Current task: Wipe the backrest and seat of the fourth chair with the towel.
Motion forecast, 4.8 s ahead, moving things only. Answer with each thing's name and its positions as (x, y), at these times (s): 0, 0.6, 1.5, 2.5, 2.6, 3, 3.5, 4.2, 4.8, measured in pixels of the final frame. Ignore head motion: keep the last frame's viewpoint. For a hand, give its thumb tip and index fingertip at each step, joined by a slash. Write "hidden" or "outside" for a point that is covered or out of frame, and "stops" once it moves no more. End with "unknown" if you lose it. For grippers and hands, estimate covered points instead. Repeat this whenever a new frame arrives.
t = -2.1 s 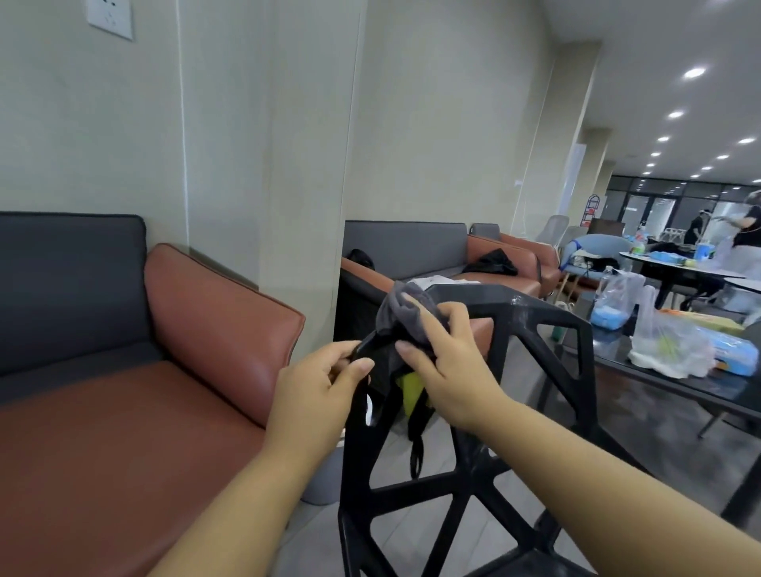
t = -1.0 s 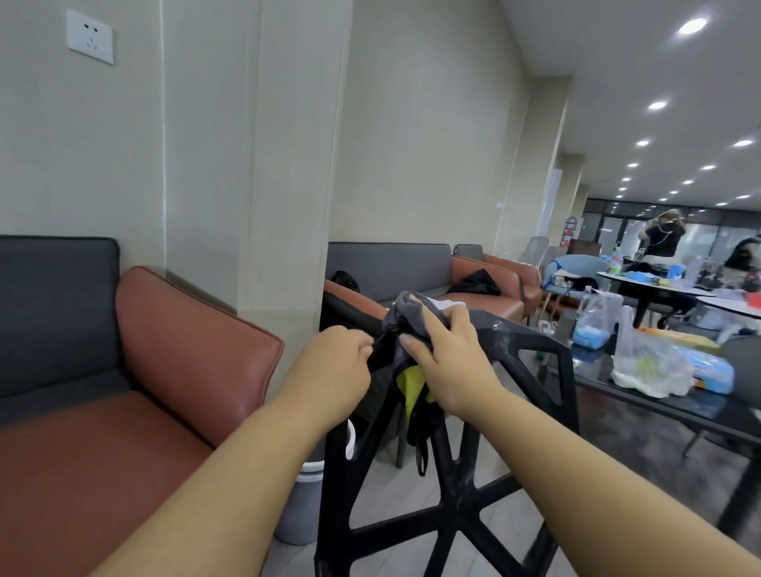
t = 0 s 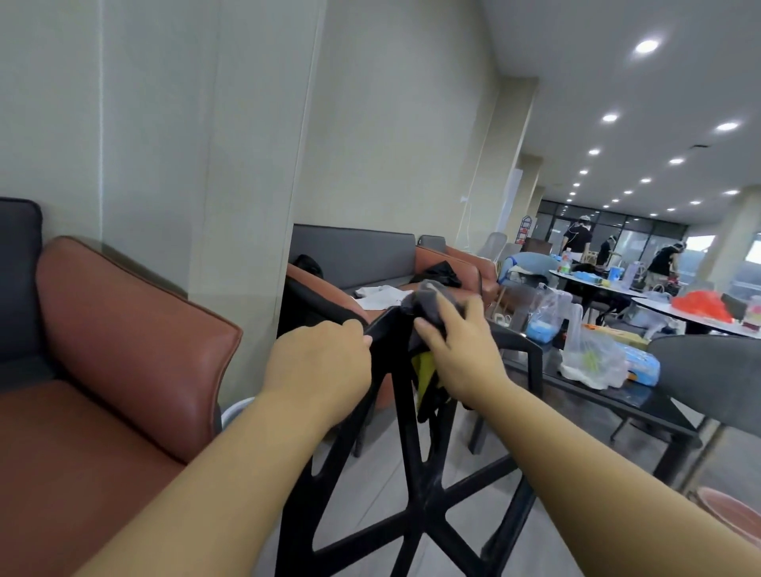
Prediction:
gray and yellow towel: (428, 333) (459, 335) (496, 353) (408, 349) (405, 377) (419, 404) (345, 475) (354, 369) (366, 463)
black lattice plastic chair: (426, 509) (436, 497) (434, 486) (438, 511) (436, 512) (437, 516) (434, 524) (434, 539) (434, 549)
left hand: (366, 321)/(350, 338) (406, 309)/(384, 301) (394, 329)/(372, 329) (336, 335)/(335, 350) (337, 334)/(332, 352) (333, 340)/(343, 343) (309, 366)/(317, 335) (276, 377)/(308, 377) (296, 420)/(306, 382)
right hand: (421, 314)/(431, 284) (453, 317)/(463, 291) (499, 326)/(519, 316) (397, 342)/(412, 297) (395, 396)/(404, 349) (413, 405)/(426, 358) (332, 506)/(334, 437) (337, 366)/(355, 302) (358, 460)/(378, 399)

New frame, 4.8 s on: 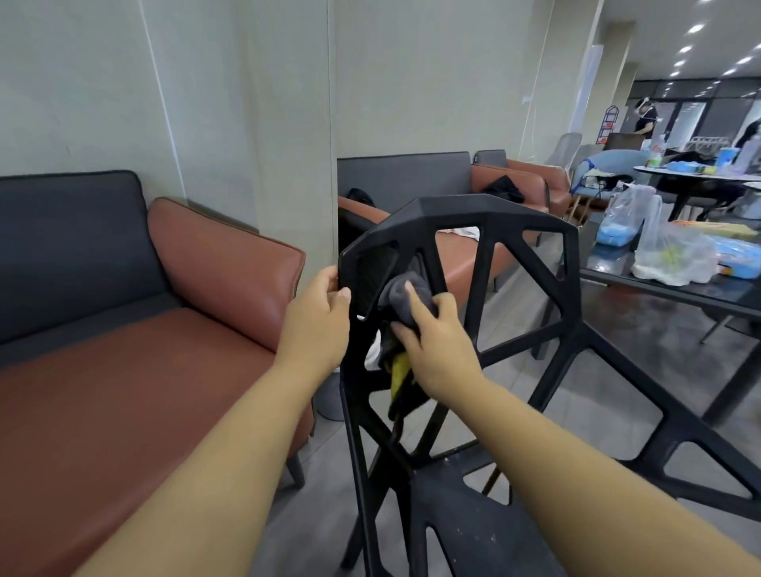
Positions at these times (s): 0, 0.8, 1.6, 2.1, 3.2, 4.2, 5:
gray and yellow towel: (402, 321) (438, 370) (479, 354) (450, 342) (490, 344) (493, 307) (567, 326)
black lattice plastic chair: (455, 371) (475, 367) (470, 365) (459, 371) (463, 365) stops
left hand: (341, 285)/(347, 261) (360, 353)/(364, 314) (402, 376)/(413, 351) (386, 381)/(406, 360) (425, 388)/(430, 390) (437, 359)/(435, 361) (462, 374)/(464, 345)
right hand: (395, 318)/(408, 275) (437, 384)/(435, 345) (477, 352)/(493, 321) (447, 357)/(449, 318) (484, 333)/(492, 315) (486, 311)/(485, 273) (562, 316)/(585, 284)

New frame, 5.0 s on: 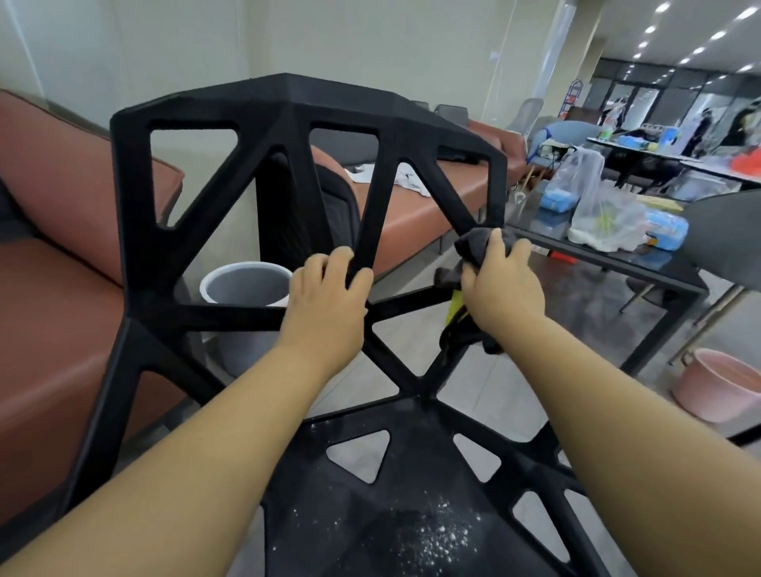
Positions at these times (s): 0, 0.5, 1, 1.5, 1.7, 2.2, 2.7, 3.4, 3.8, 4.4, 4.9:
gray and yellow towel: (474, 271) (426, 311) (492, 275) (486, 292) (486, 280) (485, 223) (430, 163) (502, 301) (432, 388) (421, 390) (348, 347)
left hand: (342, 323)/(347, 288) (341, 319)/(351, 282) (338, 322)/(352, 278) (405, 310)/(407, 271) (392, 293)/(405, 281) (392, 291)/(400, 289) (389, 298)/(402, 291) (384, 340)/(397, 288) (361, 421)/(345, 385) (346, 442)/(328, 426) (171, 400)/(191, 375)
right hand: (468, 258)/(500, 221) (415, 332)/(437, 289) (494, 255)/(527, 228) (487, 275)/(512, 246) (481, 262)/(511, 229) (482, 216)/(493, 173) (429, 179)/(417, 131) (492, 306)/(501, 259) (427, 404)/(424, 361) (421, 402)/(421, 370) (349, 380)/(348, 335)

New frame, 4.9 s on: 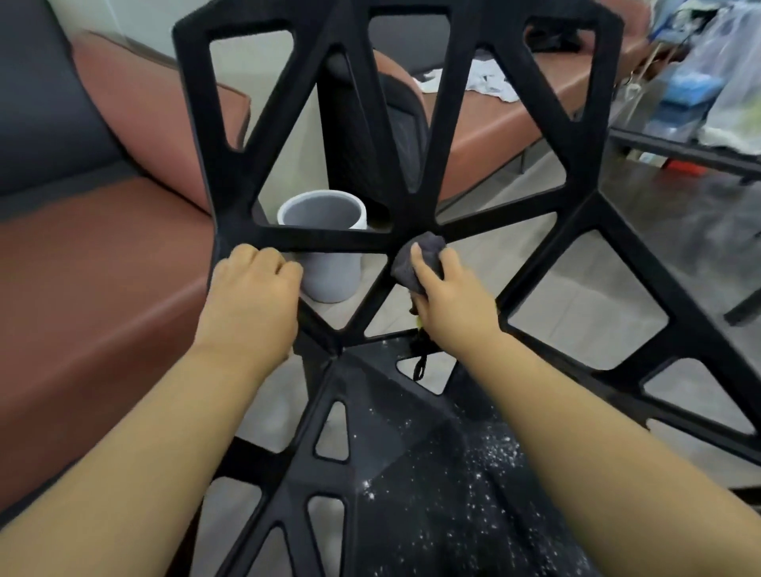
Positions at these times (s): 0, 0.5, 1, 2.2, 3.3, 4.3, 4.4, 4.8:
gray and yellow towel: (419, 271) (442, 313) (367, 333) (352, 355) (355, 211) (315, 313) (311, 349) (294, 352)
black lattice plastic chair: (414, 236) (410, 238) (405, 240) (394, 247) (463, 203) (456, 202) stops
left hand: (264, 313)/(277, 292) (231, 264)/(198, 212) (223, 274)/(195, 219) (194, 280)/(202, 257) (292, 232)/(304, 242) (280, 275)/(303, 261) (287, 276)/(303, 261) (289, 280)/(300, 265)
right hand: (419, 303)/(418, 259) (436, 322)/(436, 287) (362, 364)/(367, 317) (351, 364)/(328, 327) (349, 204)/(357, 163) (309, 335)/(300, 283) (304, 379)/(294, 333) (283, 380)/(276, 329)

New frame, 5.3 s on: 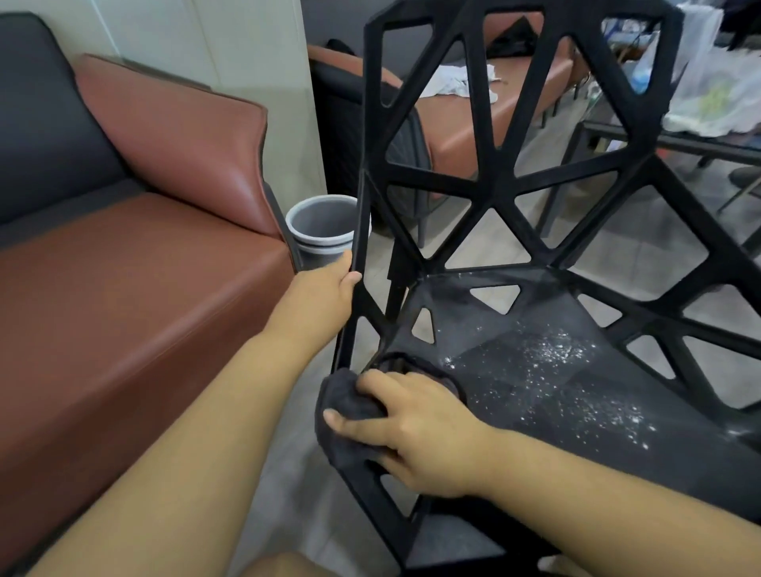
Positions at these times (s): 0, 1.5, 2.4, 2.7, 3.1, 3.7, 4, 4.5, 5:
gray and yellow towel: (352, 414) (426, 310) (416, 373) (409, 367) (397, 362) (380, 415) (371, 434) (399, 460) (383, 489)
black lattice plastic chair: (495, 190) (477, 192) (478, 197) (484, 203) (488, 205) (490, 207) (495, 205) (498, 208) (497, 218)
left hand: (353, 268)/(357, 248) (367, 257)/(356, 249) (365, 258)/(360, 250) (357, 309)/(362, 312) (347, 335)/(323, 386) (336, 356)/(350, 368) (336, 354)/(347, 364) (340, 351)/(332, 381) (341, 354)/(335, 378)
right hand: (363, 441)/(327, 409) (420, 281)/(427, 287) (396, 339)/(416, 344) (400, 343)/(414, 335) (392, 333)/(399, 334) (367, 412)/(352, 397) (364, 448)/(331, 409) (388, 444)/(381, 426) (381, 514)/(358, 465)

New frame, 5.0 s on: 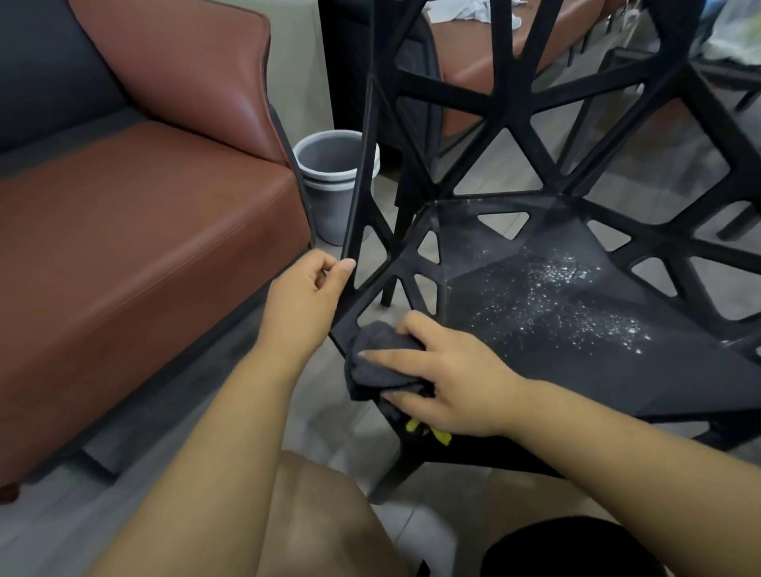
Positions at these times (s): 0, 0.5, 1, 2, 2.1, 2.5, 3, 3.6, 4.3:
gray and yellow towel: (386, 371) (447, 356) (484, 244) (463, 246) (462, 251) (448, 246) (545, 241) (546, 233) (565, 213)
black lattice plastic chair: (510, 108) (508, 108) (505, 99) (493, 103) (492, 100) (493, 104) (502, 105) (511, 103) (529, 97)
left hand: (348, 254)/(342, 279) (343, 279)/(338, 293) (414, 227)/(410, 224) (400, 238)/(408, 241) (397, 239)/(405, 246) (405, 233)/(408, 242) (409, 234)/(414, 242) (411, 234)/(417, 242) (430, 214)/(425, 223)
right hand: (384, 390)/(363, 352) (428, 350)/(419, 320) (472, 218)/(495, 196) (436, 218)/(425, 210) (439, 224)/(427, 223) (427, 221)/(427, 201) (552, 200)/(558, 200) (547, 192)/(551, 181) (555, 199)/(571, 169)

